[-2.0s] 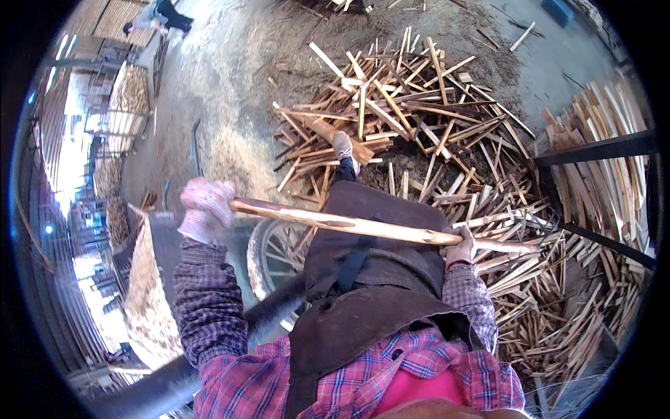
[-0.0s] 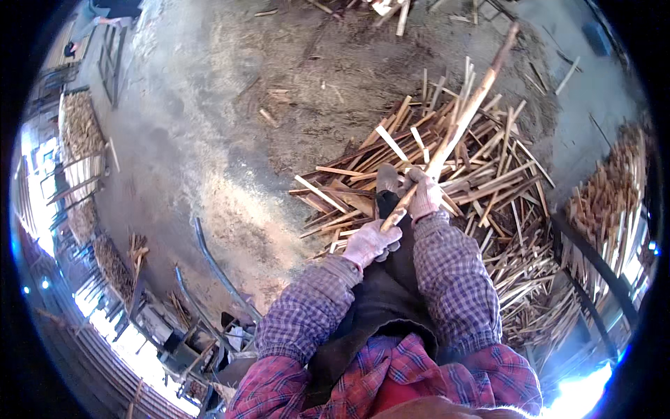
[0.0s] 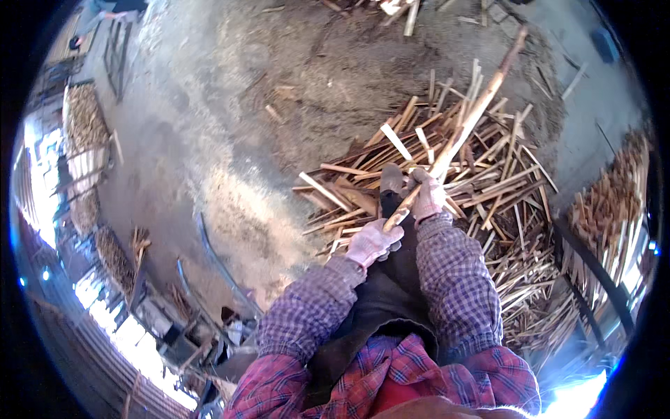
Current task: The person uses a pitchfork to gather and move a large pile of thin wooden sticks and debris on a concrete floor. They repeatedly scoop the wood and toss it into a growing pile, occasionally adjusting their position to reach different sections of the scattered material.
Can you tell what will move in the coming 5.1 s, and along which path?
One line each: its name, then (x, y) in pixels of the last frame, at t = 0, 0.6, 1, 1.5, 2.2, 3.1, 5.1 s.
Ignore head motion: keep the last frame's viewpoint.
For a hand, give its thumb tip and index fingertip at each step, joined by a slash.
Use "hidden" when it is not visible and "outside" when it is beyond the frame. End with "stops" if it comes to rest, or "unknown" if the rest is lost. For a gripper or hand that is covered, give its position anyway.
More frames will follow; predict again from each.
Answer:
long debarked wooden pole: (463, 131) (454, 106) (423, 61) (362, 20) (394, 52) (401, 44) (401, 44)
bundle of dark thin wood strips: hidden hidden hidden hidden hidden (371, 143) (406, 114)
bunch of slats with a wide plank: hidden hidden hidden hidden (382, 125) (382, 125) (348, 182)
left hand: (403, 230)/(401, 232) (393, 196)/(381, 200) (353, 117)/(347, 121) (217, 103)/(218, 97) (326, 87)/(323, 98) (358, 55)/(358, 51) (369, 105)/(372, 107)
right hand: (416, 171)/(414, 177) (412, 133)/(411, 140) (373, 82)/(371, 86) (386, 146)/(398, 152) (340, 104)/(348, 112) (331, 182)/(319, 199) (349, 185)/(349, 187)

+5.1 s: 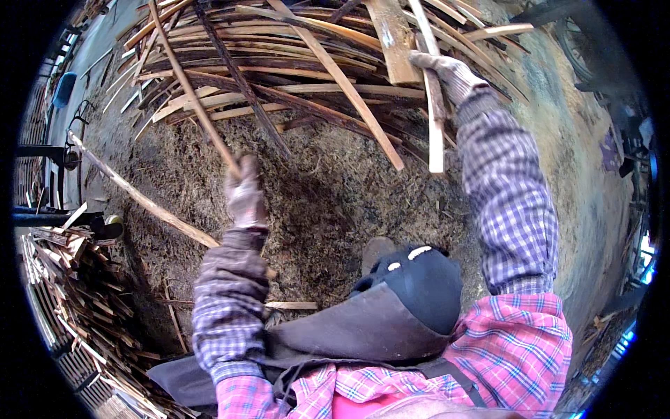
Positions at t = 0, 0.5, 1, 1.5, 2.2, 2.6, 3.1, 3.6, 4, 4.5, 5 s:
bundle of dark thin wood strips: (204, 94) (228, 73) (230, 76) (232, 78) (277, 113) (270, 136) (279, 131) (264, 111) (245, 103) (268, 127) (267, 110)
bunch of slats with a wide plank: (410, 47) (429, 57) (462, 73) (507, 111) (433, 70) (389, 94) (446, 127) (352, 89) (282, 76) (261, 76) (238, 73)
left hand: (242, 162)/(245, 154) (295, 113)/(301, 113) (299, 116)/(305, 115) (288, 121)/(299, 125) (342, 168)/(330, 174) (310, 159)/(312, 167) (286, 132)/(295, 131) (282, 132)/(302, 122) (277, 143)/(289, 126) (276, 150)/(293, 130) (290, 126)/(299, 119)
right hand: (417, 58)/(424, 69) (428, 63)/(429, 77) (466, 132)/(459, 141) (512, 239)/(496, 231) (416, 73)/(438, 59) (383, 84)/(395, 77) (469, 139)/(450, 122) (380, 179)/(393, 144) (377, 186)/(387, 141) (340, 144)/(351, 129) (371, 178)/(390, 128)

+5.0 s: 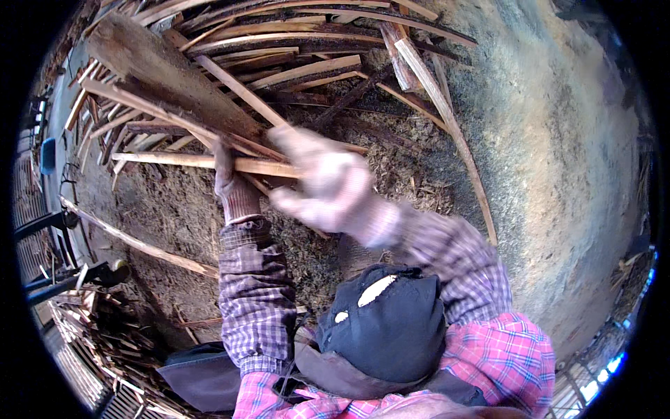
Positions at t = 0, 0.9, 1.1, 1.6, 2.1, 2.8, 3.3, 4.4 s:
bundle of dark thin wood strips: (199, 134) (232, 158) (230, 156) (234, 143) (244, 137) (247, 137) (244, 134) (248, 138)
bunch of slats with a wide plank: (178, 100) (193, 112) (187, 112) (200, 101) (217, 101) (215, 94) (212, 96) (218, 98)
bunch of narrow wood slats: (408, 10) (408, 10) (408, 10) outside (351, 40) (345, 63) (375, 90) (516, 158)
left hand: (217, 146)/(234, 131) (231, 151)/(236, 144) (222, 163)/(229, 154) (227, 150)/(235, 142) (249, 158)/(259, 149) (244, 162)/(249, 151) (248, 150)/(257, 147) (245, 153)/(253, 142)
right hand: (303, 180)/(303, 122) (422, 17)/outside (407, 27)/outside (409, 33)/(417, 9) (413, 71)/(423, 45) (415, 116)/(440, 81) (407, 169)/(434, 139) (470, 242)/(475, 189)

